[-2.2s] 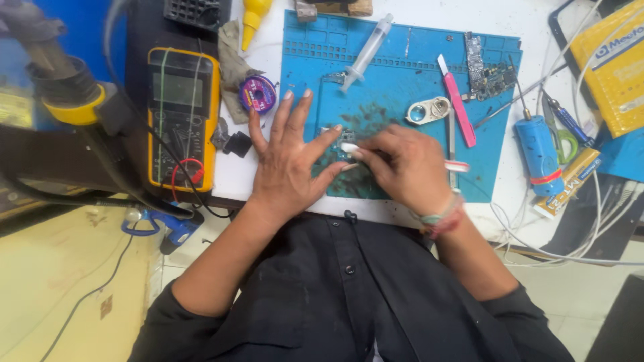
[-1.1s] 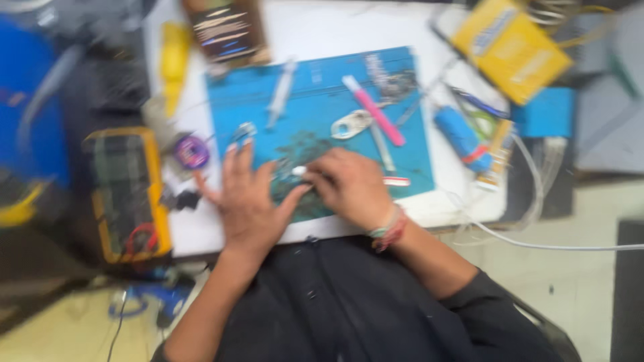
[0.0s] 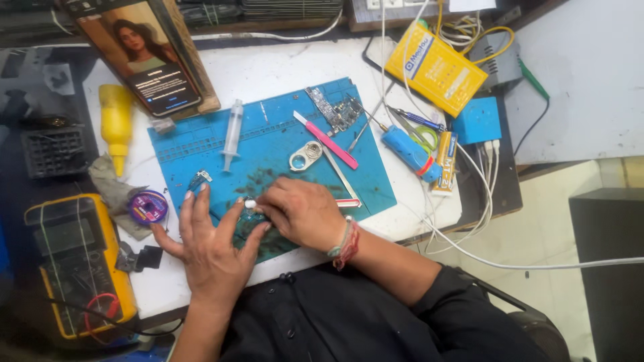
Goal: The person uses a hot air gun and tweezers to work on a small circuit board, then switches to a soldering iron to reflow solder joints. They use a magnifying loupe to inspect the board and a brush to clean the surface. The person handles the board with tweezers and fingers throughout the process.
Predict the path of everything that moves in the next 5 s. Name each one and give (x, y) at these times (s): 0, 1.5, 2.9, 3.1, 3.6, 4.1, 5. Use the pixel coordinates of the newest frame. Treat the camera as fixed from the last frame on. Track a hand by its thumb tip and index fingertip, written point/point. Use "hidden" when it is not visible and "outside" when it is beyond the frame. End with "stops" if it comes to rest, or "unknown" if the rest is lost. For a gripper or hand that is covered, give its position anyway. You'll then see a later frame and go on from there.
white and red toothbrush: (303, 203) (288, 211) (219, 164) (248, 190) (286, 207) (287, 208) (289, 202)
small blue-green circuit board: (248, 218) (234, 216) (236, 213) (233, 213) (234, 212) (235, 216) (238, 218)
left hand: (265, 228)/(241, 205) (252, 228)/(226, 203) (252, 229)/(226, 205) (251, 229)/(222, 203) (249, 228)/(223, 202) (250, 230)/(225, 204) (254, 231)/(229, 205)
right hand: (263, 211)/(263, 206) (243, 211)/(247, 206) (174, 158)/(169, 145) (211, 189)/(202, 176) (247, 207)/(246, 199) (246, 215)/(245, 206) (250, 217)/(250, 208)

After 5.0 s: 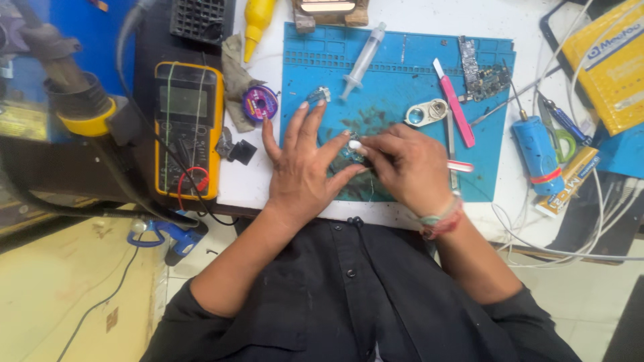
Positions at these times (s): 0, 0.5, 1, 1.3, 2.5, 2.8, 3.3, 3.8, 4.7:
white and red toothbrush: (412, 157) (414, 164) (417, 170) (419, 172) (420, 180) (426, 178) (410, 165) (426, 172) (411, 173)
right hand: (365, 155)/(368, 146) (362, 157)/(367, 149) (366, 153)/(370, 148) (364, 154)/(371, 151) (368, 162)/(375, 158) (385, 156)/(390, 150) (360, 153)/(365, 150) (375, 153)/(382, 151) (364, 153)/(371, 152)

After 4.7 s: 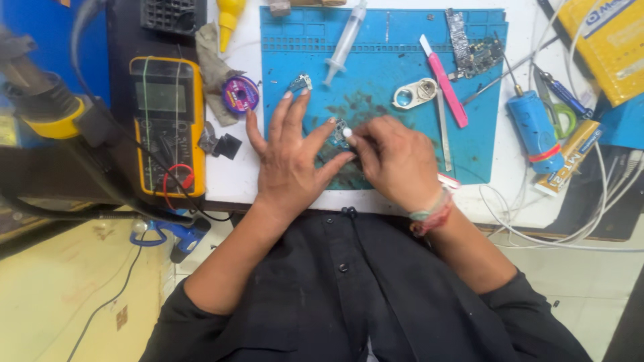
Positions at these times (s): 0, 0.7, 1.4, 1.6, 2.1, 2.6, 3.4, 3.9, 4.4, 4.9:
white and red toothbrush: (401, 159) (501, 93) stops
pink-handled scalpel: (445, 83) (444, 78) (401, 89) (397, 89) (394, 118) (419, 118) (402, 135) stops
left hand: (350, 159)/(332, 123) (351, 158)/(333, 123) (352, 157)/(335, 115) (348, 155)/(335, 118) (344, 157)/(336, 132) (344, 158)/(330, 156) (351, 157)/(339, 123) stops
right hand: (353, 141)/(360, 139) (434, 68)/(444, 62) (388, 115)/(378, 101) (374, 113)/(368, 95) (368, 142)/(355, 129) (401, 127)/(394, 111) (366, 135)/(362, 129) (368, 143)/(360, 134) stops

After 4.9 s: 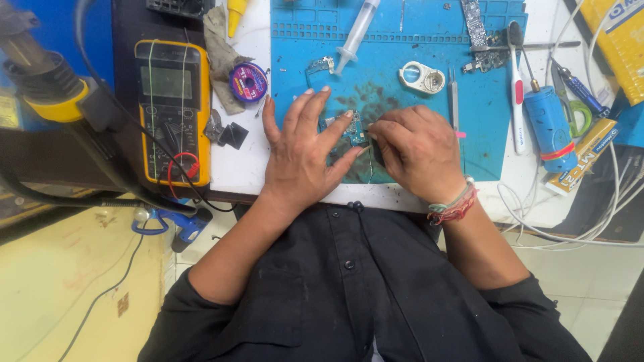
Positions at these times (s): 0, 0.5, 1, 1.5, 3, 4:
pink-handled scalpel: (414, 132) (415, 136) (439, 147) (421, 176) (404, 133) (395, 128)
small blue-green circuit board: (352, 131) (352, 131) (347, 128) (347, 121) (350, 115) (348, 114)
left hand: (360, 152)/(349, 118) (358, 153)/(347, 114) (321, 153)/(320, 132) (363, 177)/(361, 155) (347, 141)/(335, 107) (348, 140)/(338, 109)
right hand: (377, 135)/(372, 129) (382, 140)/(377, 132) (405, 142)/(403, 133) (388, 172)/(384, 163) (368, 123)/(368, 117) (355, 118)/(353, 112)

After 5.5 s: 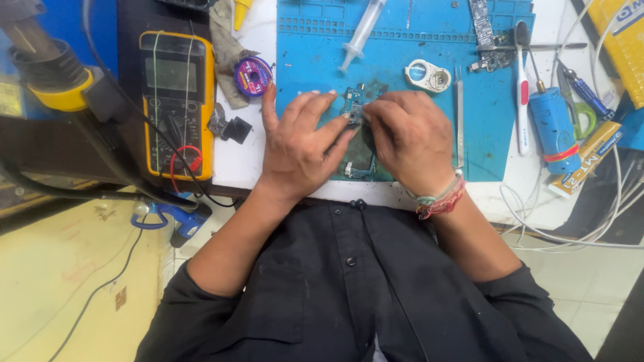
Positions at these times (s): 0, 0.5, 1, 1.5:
right hand: (369, 115)/(369, 110) (364, 115)/(359, 109) (362, 116)/(360, 110) (373, 138)/(362, 129)

